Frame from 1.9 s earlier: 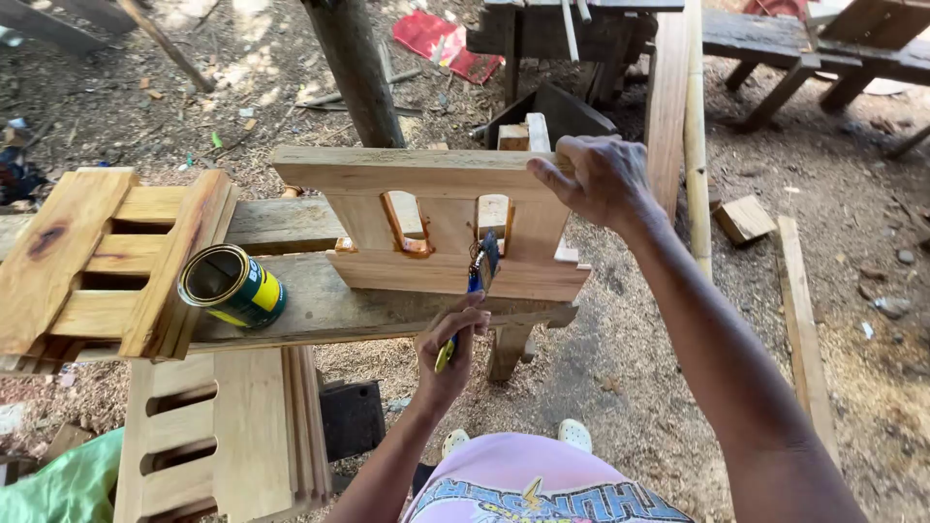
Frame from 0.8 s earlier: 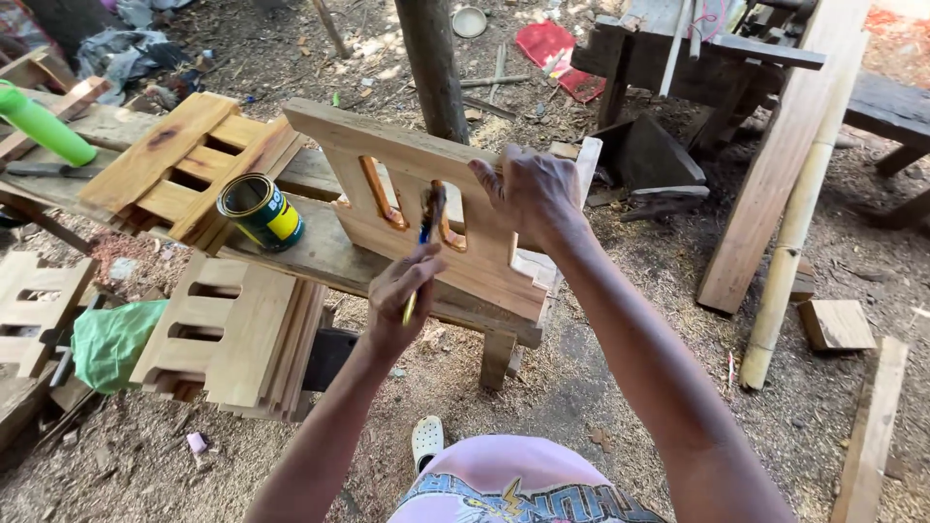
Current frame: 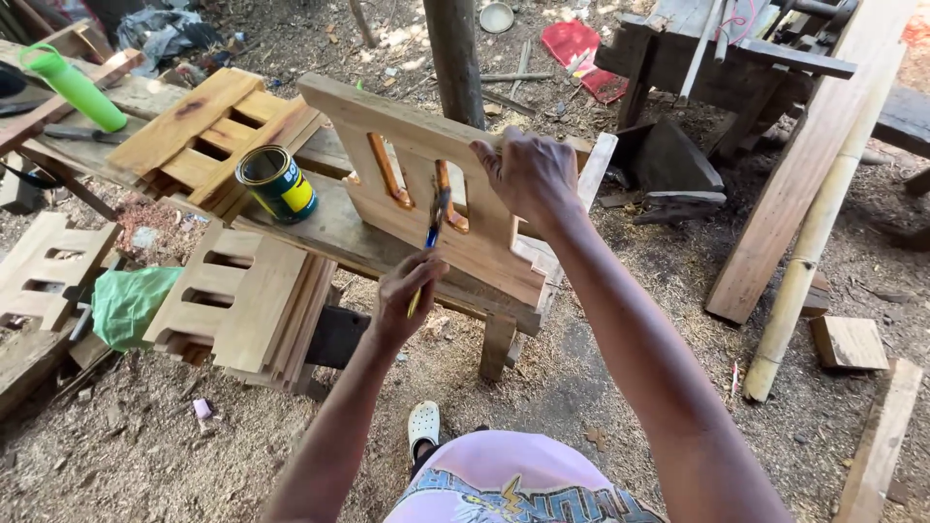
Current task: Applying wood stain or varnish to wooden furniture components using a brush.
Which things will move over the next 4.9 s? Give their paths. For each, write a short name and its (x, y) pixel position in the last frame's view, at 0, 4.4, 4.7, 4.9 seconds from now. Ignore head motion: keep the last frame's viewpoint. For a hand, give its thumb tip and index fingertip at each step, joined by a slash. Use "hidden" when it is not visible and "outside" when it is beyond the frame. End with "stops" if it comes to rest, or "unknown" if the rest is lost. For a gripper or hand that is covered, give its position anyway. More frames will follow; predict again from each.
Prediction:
slotted wooden panel: (418, 186) hidden (462, 183) (450, 176)
blue and yellow paintbrush: (432, 243) (148, 87) (154, 93) (155, 96)
left hand: (433, 271)/(441, 265) (155, 63)/(151, 80) (159, 73)/(158, 87) (159, 76)/(159, 89)

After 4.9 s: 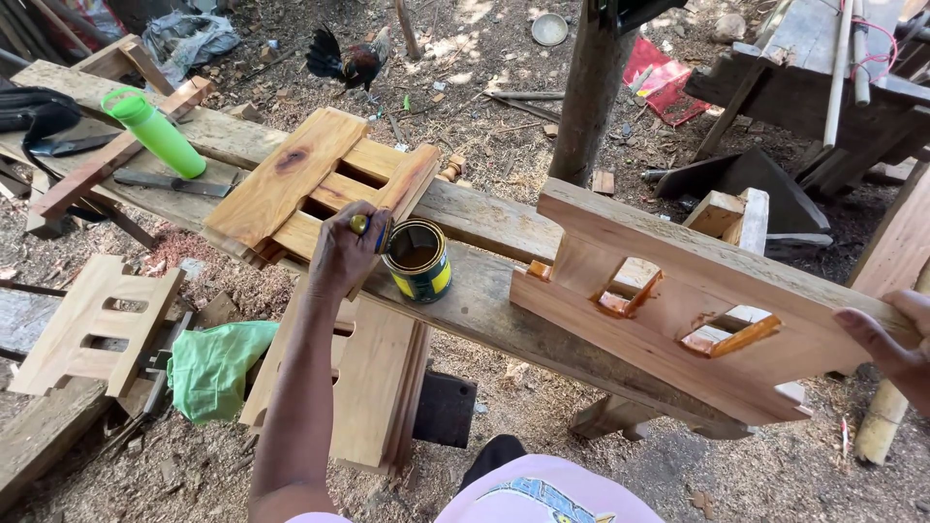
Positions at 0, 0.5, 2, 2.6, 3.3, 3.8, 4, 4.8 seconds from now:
slotted wooden panel: (683, 302) (706, 317) (832, 385) (861, 393) (861, 395) (884, 406) (890, 400) (878, 385)
blue and yellow paintbrush: (373, 231) (364, 288) outside outside outside outside outside outside
left hand: (384, 210)/(374, 221) (306, 309)/(328, 304) outside outside outside outside outside outside
right hand: (839, 318)/(859, 326) (865, 331)/(910, 355) (911, 358)/(873, 329) (928, 360)/(884, 344) outside/(883, 333) outside/(897, 352) outside/(897, 360) (917, 359)/(874, 361)

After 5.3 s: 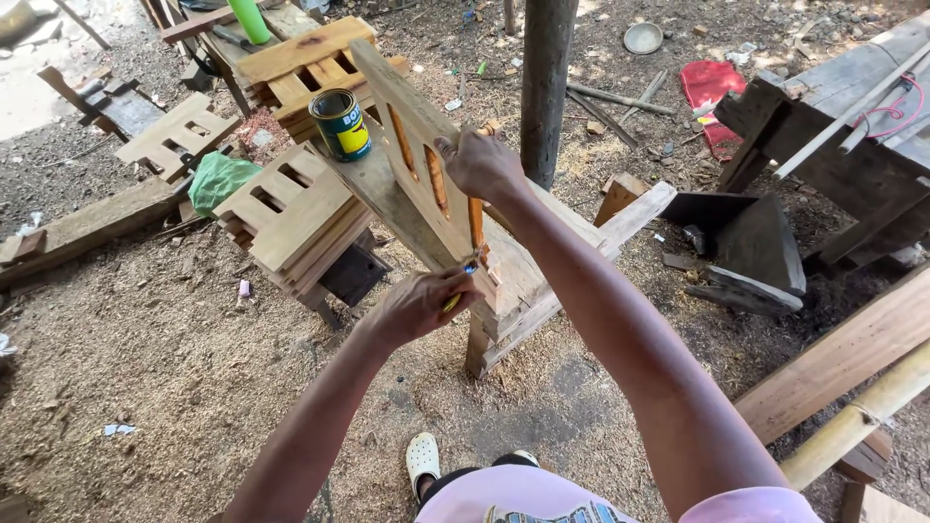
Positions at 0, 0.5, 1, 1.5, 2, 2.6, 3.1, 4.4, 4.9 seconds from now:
slotted wooden panel: (420, 163) (422, 163) (421, 161) (417, 163) (418, 161) (412, 168) (422, 161) (390, 144) (404, 157)
blue and yellow paintbrush: (468, 272) (468, 258) (471, 258) (495, 279) (486, 254) (413, 299) (327, 272) (290, 217) (286, 224)
left hand: (475, 302)/(469, 295) (490, 299)/(484, 287) (468, 267)/(470, 268) (506, 302)/(493, 299) (492, 271)/(497, 264) (397, 297)/(411, 299) (314, 285)/(326, 280) (265, 215)/(283, 220) (264, 222)/(281, 225)
right hand: (434, 141)/(452, 160) (433, 141)/(457, 159) (435, 142)/(449, 156) (433, 141)/(450, 156) (436, 138)/(452, 153) (449, 137)/(470, 160) (476, 128)/(503, 135) (375, 90)/(419, 98) (381, 106)/(415, 92)

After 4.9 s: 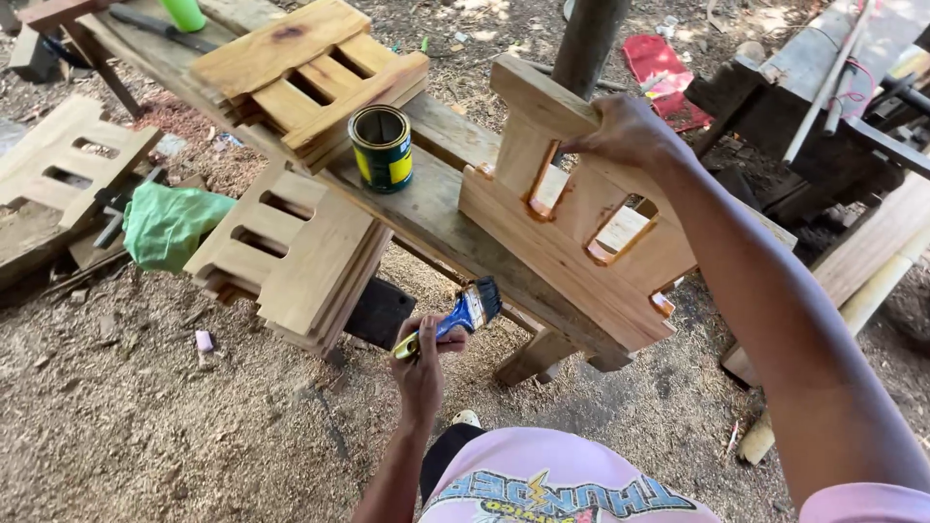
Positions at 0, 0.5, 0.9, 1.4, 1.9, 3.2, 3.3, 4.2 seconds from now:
slotted wooden panel: (584, 211) (641, 195) (663, 190) (683, 175) (701, 174) (724, 182) (726, 183) (725, 172)
blue and yellow paintbrush: (455, 317) (439, 305) (534, 294) (546, 209) (563, 189) (592, 164) (555, 96) (561, 128)
left hand: (427, 320)/(443, 318) (421, 331)/(427, 318) (513, 321)/(519, 308) (537, 236)/(542, 230) (572, 240)/(571, 222) (571, 185)/(584, 179) (555, 137)/(565, 128) (559, 175)/(571, 165)
right hand: (559, 153)/(586, 129) (631, 160)/(650, 150) (717, 178)/(727, 165) (772, 168)/(779, 151) (792, 126)/(798, 103) (796, 235)/(802, 208) (792, 238)/(799, 211) (783, 140)/(793, 117)

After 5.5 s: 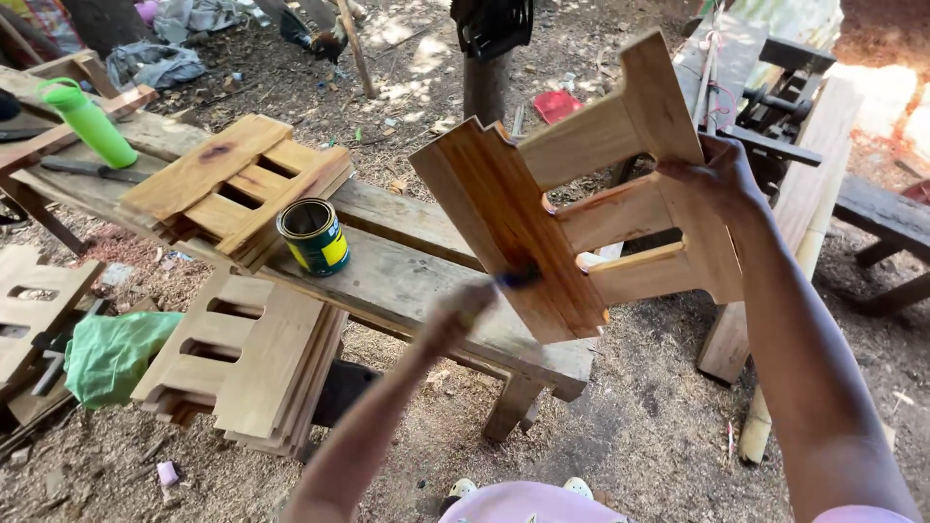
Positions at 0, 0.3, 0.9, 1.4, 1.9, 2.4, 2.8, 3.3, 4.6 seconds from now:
slotted wooden panel: (599, 218) (609, 221) (617, 229) (618, 238) (616, 235) (618, 234) (624, 233) (617, 236) (627, 268)
blue and yellow paintbrush: (494, 285) (429, 187) (401, 148) (499, 319) (484, 254) (383, 158) (508, 349) (483, 294) (378, 379)
left hand: (480, 302)/(493, 296) (426, 222)/(418, 200) (409, 189)/(417, 178) (503, 339)/(514, 329) (478, 292)/(492, 279) (392, 191)/(395, 189) (503, 372)/(510, 365) (478, 320)/(486, 318) (394, 363)/(391, 352)
right hand: (659, 164)/(667, 142) (676, 175)/(683, 159) (695, 191)/(701, 175) (696, 191)/(702, 182) (693, 189)/(700, 173) (696, 186)/(701, 180) (704, 187)/(710, 177) (692, 190)/(699, 178) (702, 226)/(705, 213)

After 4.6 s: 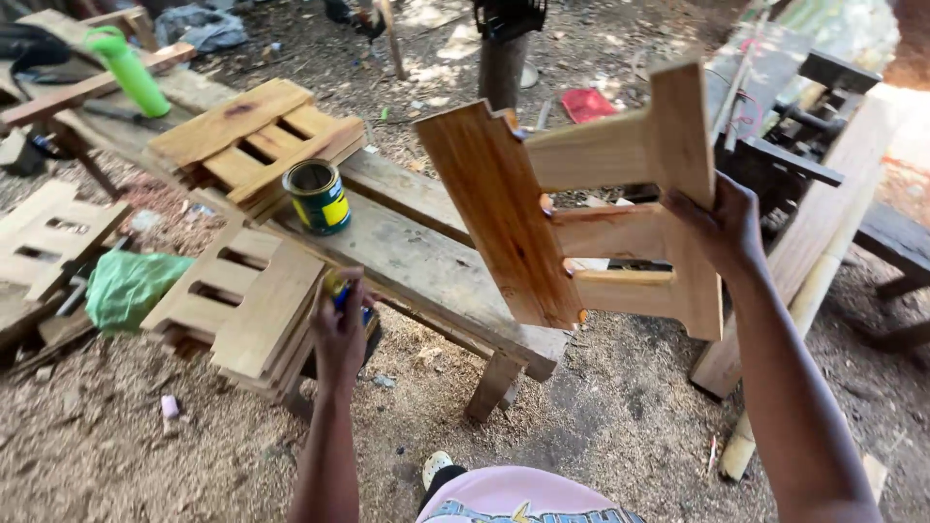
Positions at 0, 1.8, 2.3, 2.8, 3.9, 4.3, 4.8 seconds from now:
slotted wooden panel: (596, 232) (572, 238) (563, 225) (557, 209) (532, 189) stops
blue and yellow paintbrush: (343, 295) (252, 86) (221, 112) (190, 138) (462, 131) (458, 101) (458, 121)
left hand: (359, 284)/(359, 273) (271, 91)/(283, 79) unknown
right hand: (669, 197)/(677, 187) (645, 224)/(654, 227) (630, 207)/(649, 201) (616, 182)/(635, 178) (560, 156)/(596, 162) stops

